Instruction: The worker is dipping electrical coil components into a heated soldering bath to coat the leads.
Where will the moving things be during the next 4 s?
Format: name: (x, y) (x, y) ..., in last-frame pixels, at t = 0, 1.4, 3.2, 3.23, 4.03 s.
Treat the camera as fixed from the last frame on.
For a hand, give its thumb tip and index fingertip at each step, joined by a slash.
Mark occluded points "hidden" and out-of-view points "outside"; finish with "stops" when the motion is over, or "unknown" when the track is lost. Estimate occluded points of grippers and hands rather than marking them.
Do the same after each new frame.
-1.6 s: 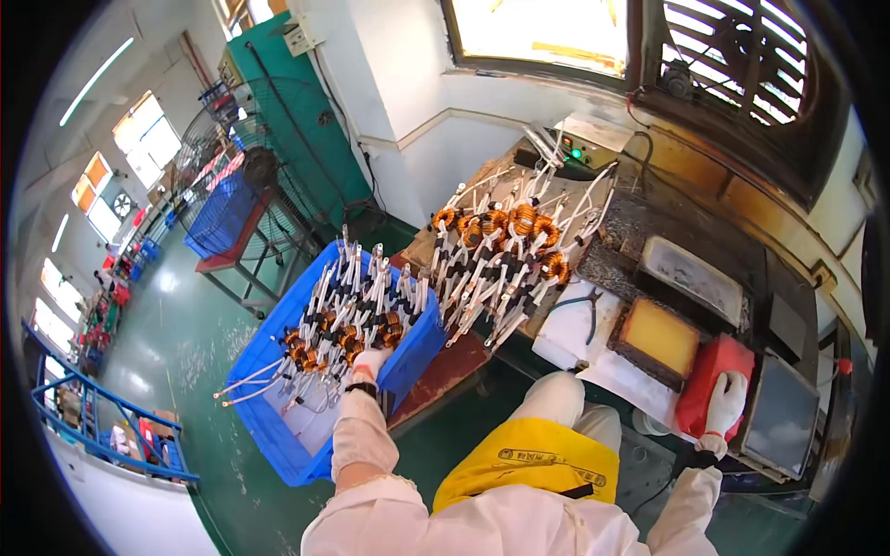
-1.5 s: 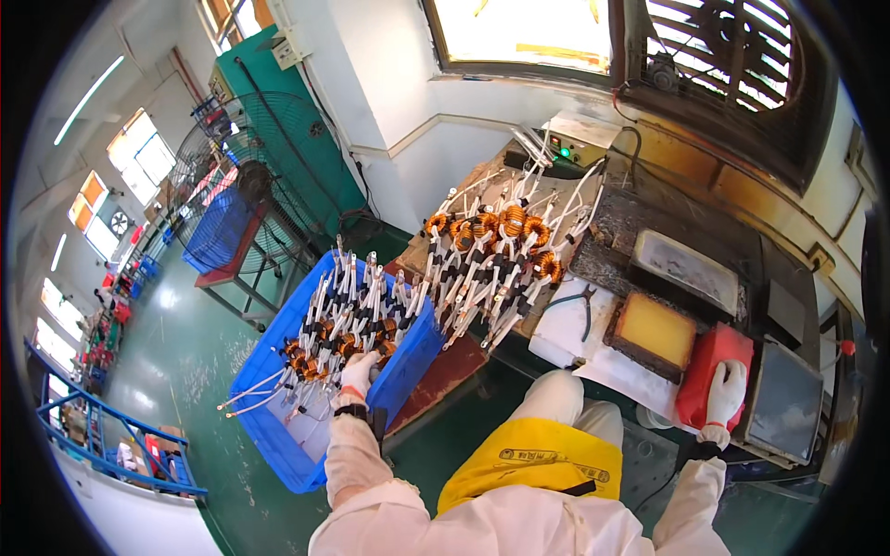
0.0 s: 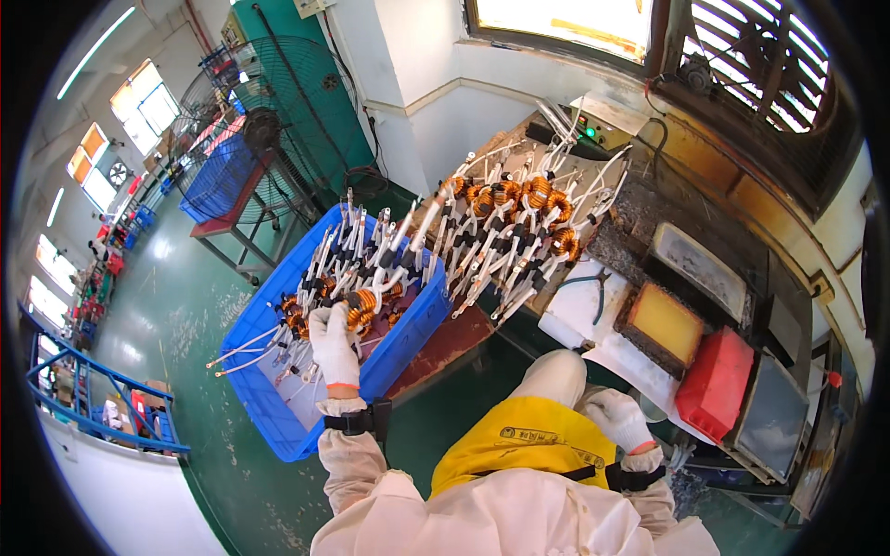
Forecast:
copper toroidal coil with white leads: (357, 309) (652, 383) (670, 388) (671, 389) (676, 401)
left hand: (333, 305)/(332, 316) (618, 378)/(633, 348) (622, 372)/(626, 360) (624, 374)/(628, 364) (587, 321)/(603, 330)
right hand: (592, 408)/(593, 405) (613, 403)/(632, 370) (652, 406)/(667, 381) (655, 406)/(669, 381) (649, 426)/(659, 407)

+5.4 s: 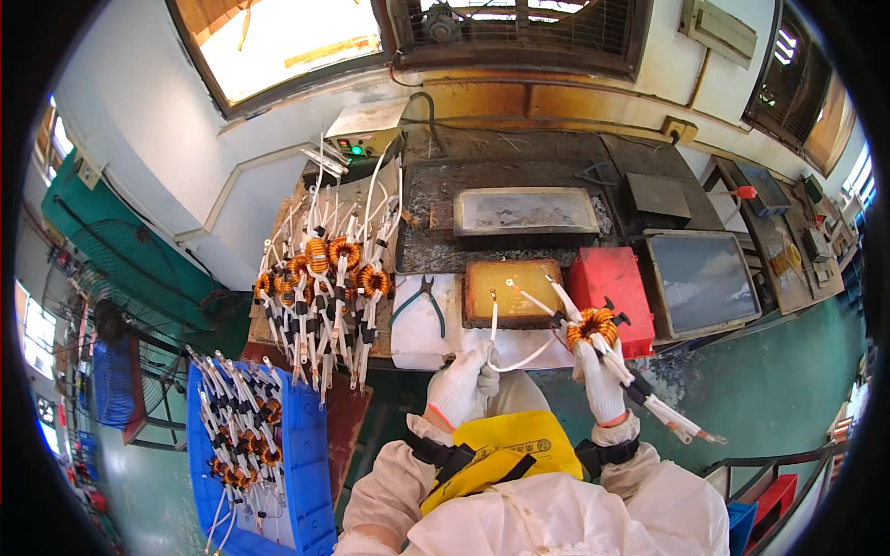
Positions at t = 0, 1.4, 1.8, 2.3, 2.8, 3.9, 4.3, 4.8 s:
copper toroidal coil with white leads: (592, 329) (583, 327) (611, 276) (607, 234) (605, 230) (595, 230) (588, 231) (582, 229)
left hand: (481, 342)/(490, 360) (478, 341)/(486, 351) (498, 300)/(506, 304) (525, 253)/(526, 253) (534, 252)/(535, 255) (529, 252)/(531, 256) (508, 245)/(510, 245) (498, 246)/(501, 246)
right hand: (580, 345)/(588, 330) (570, 343)/(581, 328) (605, 283)/(603, 298) (610, 227)/(601, 236) (609, 219)/(599, 225) (601, 217)/(591, 225) (588, 220)/(582, 237) (573, 223)/(573, 238)

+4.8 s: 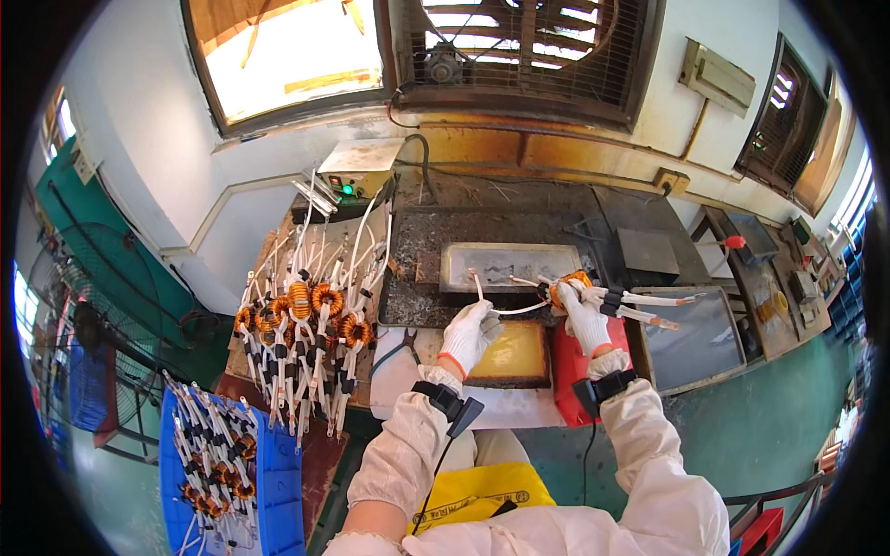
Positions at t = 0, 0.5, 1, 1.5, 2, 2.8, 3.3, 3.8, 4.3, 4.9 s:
copper toroidal coil with white leads: (570, 289) (569, 289) (568, 290) (568, 290) (569, 289) (568, 289) (567, 288) (575, 289) (588, 297) (631, 333)
left hand: (484, 304)/(487, 303) (479, 304)/(482, 306) (480, 305)/(482, 306) (479, 304)/(484, 306) (479, 304)/(484, 306) (479, 304)/(482, 306) (479, 305)/(481, 307) (482, 311)/(487, 313) (490, 319)/(495, 321) (529, 341)/(537, 342)
right hand: (562, 284)/(560, 298) (556, 287)/(557, 301) (556, 289)/(557, 302) (556, 289)/(557, 301) (556, 289)/(558, 301) (555, 288)/(555, 300) (553, 289)/(555, 300) (563, 291)/(565, 304) (575, 299)/(578, 310) (653, 326)/(627, 322)

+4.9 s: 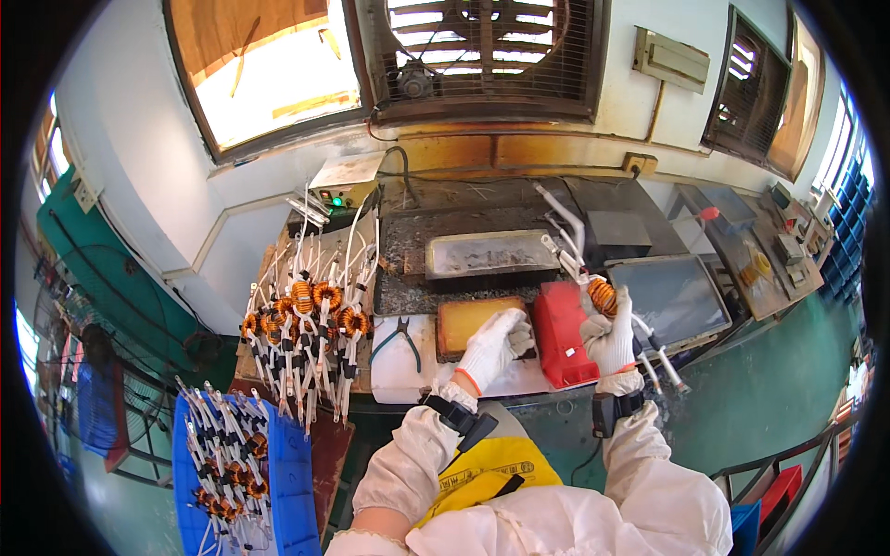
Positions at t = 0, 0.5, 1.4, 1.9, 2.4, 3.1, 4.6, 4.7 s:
copper toroidal coil with white leads: (602, 296) (597, 332) (577, 343) (579, 355) (570, 361) (589, 384) (491, 331) (475, 333)
left hand: (507, 311)/(516, 313) (563, 348)/(583, 349) (574, 341)/(584, 358) (579, 360)/(574, 372) (563, 364)/(563, 373) (590, 389)/(568, 394) (502, 333)/(497, 325) (486, 332)/(481, 324)
right hand: (622, 286)/(598, 286) (624, 334)/(602, 324) (615, 385)/(604, 382) (638, 381)/(643, 367) (671, 351)/(677, 341) (705, 304)/(693, 310) (579, 331)/(565, 317) (577, 326)/(566, 313)

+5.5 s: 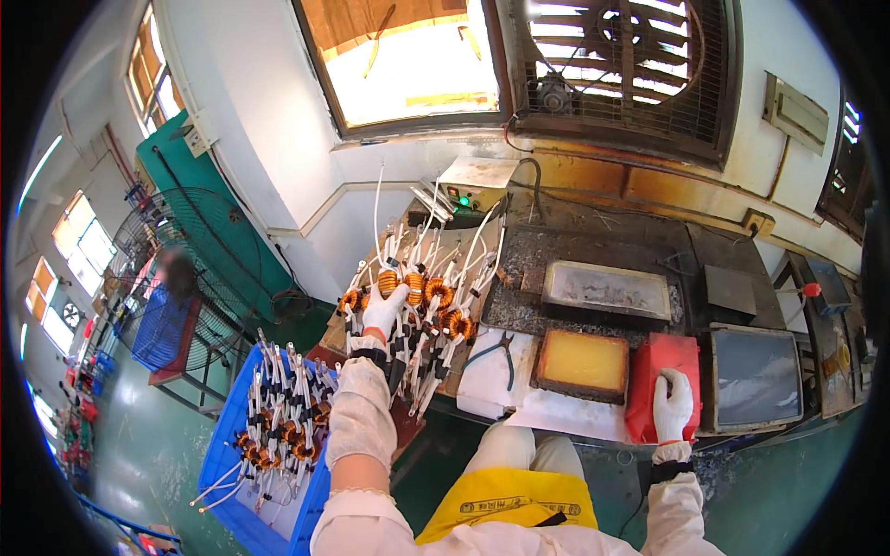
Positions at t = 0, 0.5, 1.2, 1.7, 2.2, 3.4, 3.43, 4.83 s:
left hand: (404, 285)/(382, 283) (414, 300)/(387, 298) (363, 394)/(332, 373) (345, 421)/(338, 425) (341, 423)/(334, 425) (335, 424)/(330, 426) (335, 424)/(330, 426) (354, 424)/(345, 425)

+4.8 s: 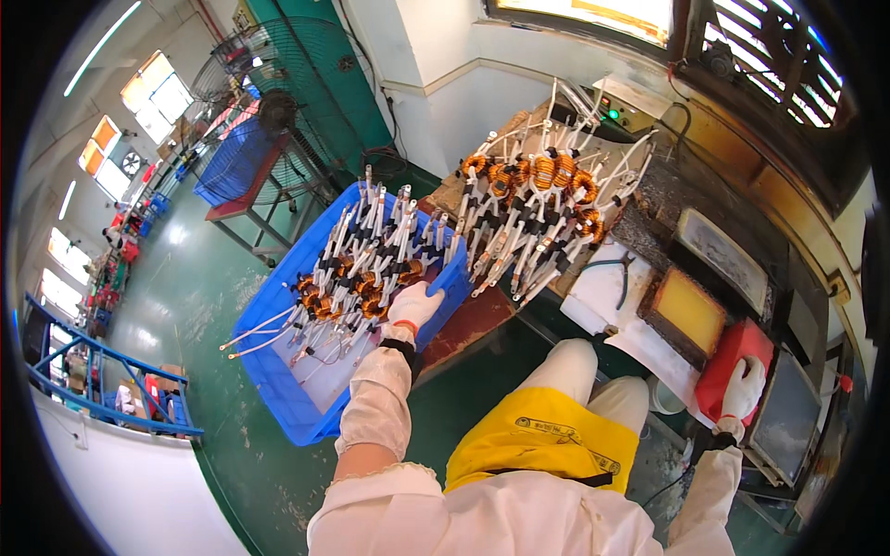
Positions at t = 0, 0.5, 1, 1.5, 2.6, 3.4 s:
left hand: (443, 293)/(428, 292) (373, 304)/(370, 307) (379, 309)/(376, 308) (414, 298)/(413, 293) (332, 324)/(322, 319) (340, 303)/(333, 298)
right hand: (744, 362)/(749, 357) (746, 362)/(751, 359) (749, 365)/(754, 361) (748, 366)/(752, 362) (747, 368)/(751, 363) (748, 340)/(754, 329)

